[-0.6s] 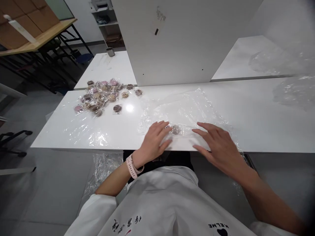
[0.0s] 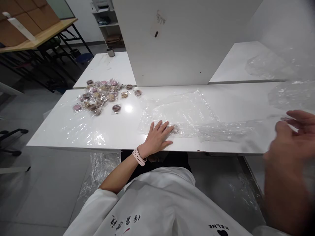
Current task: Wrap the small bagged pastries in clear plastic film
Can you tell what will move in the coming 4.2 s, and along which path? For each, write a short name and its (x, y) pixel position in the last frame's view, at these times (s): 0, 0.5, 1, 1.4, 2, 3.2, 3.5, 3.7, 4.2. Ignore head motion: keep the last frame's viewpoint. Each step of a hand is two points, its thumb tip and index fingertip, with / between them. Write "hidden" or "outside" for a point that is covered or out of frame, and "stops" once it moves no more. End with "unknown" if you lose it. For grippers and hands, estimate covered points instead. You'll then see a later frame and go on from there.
clear plastic film sheet: (181, 119) (176, 117) (177, 114) (176, 114) (177, 114) (170, 108) (174, 109) (174, 110) (175, 113)
pink bagged pastry: (163, 128) (163, 127) (165, 118) (166, 116) (164, 117) hidden hidden hidden hidden
tan bagged pastry: (175, 129) (173, 127) (175, 118) (175, 116) (172, 118) (175, 122) (175, 123) (174, 122) (178, 116)
left hand: (172, 142)/(174, 127) (157, 131)/(160, 126) (160, 113)/(159, 112) (158, 115)/(160, 116) (143, 119)/(149, 120) (170, 123)/(175, 121) (171, 124)/(176, 112) (172, 125)/(174, 115) (175, 111)/(171, 108)
right hand: (280, 123)/(293, 109) (182, 130)/(178, 129) (182, 117)/(183, 111) (183, 117)/(179, 119) (172, 125)/(166, 118) (170, 124)/(165, 114) (174, 124)/(169, 118) (175, 125)/(170, 119) (177, 117)/(177, 113)

